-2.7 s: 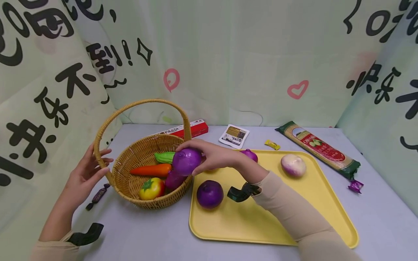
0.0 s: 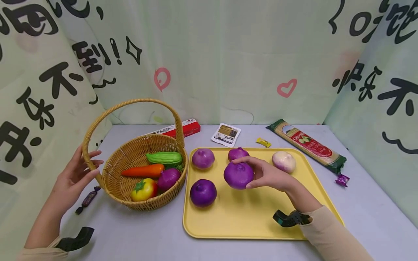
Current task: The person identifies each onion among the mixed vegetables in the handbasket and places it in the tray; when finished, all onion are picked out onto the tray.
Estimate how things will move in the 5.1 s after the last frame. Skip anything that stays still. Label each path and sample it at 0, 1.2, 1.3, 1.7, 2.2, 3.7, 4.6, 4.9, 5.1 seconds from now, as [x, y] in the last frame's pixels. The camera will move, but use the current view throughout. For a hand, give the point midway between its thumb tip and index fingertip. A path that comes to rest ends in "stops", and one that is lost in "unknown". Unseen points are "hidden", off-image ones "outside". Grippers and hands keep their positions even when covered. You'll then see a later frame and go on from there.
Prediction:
violet onion: [238, 175] [243, 196] [244, 198] [245, 201] [239, 203] stops
right hand: [243, 173] [250, 194] [251, 195] [251, 197] [257, 183] [243, 157] [199, 153] [185, 155] [177, 157]

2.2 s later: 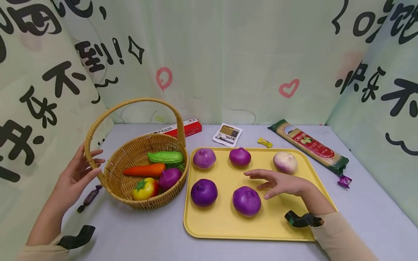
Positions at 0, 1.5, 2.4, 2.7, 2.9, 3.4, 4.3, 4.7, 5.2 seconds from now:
magenta onion: [170, 178] [170, 178] [170, 178] [170, 178] [170, 178] [170, 178] [167, 180] [164, 182] [159, 184]
red and yellow bell pepper: [146, 189] [146, 189] [146, 189] [146, 189] [146, 189] [146, 189] [142, 188] [139, 188] [135, 187]
right hand: [258, 183] [244, 157] [200, 153] [186, 155] [178, 156] [165, 161] [162, 161] [163, 163] [160, 167]

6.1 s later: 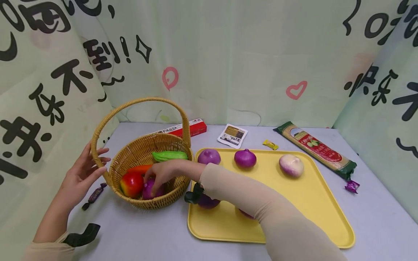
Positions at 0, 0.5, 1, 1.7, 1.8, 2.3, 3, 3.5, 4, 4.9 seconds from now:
magenta onion: [153, 188] [155, 187] [154, 187] [159, 182] [159, 180] [164, 174] [169, 168] [172, 167] [183, 169] [210, 160]
right hand: [155, 189] [158, 190] [158, 192] [159, 184] [160, 182] [165, 175] [170, 168] [173, 167] [185, 167] [213, 158]

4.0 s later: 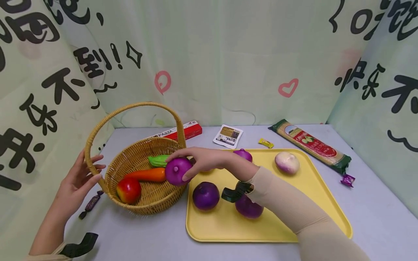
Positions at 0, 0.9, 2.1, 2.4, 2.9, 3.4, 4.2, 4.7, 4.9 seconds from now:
magenta onion: [178, 171] [205, 161] [220, 167] [225, 168] [238, 175] [250, 178] [272, 180] [281, 187] [286, 192]
right hand: [181, 170] [208, 159] [223, 165] [228, 167] [241, 173] [254, 175] [275, 178] [284, 183] [289, 188]

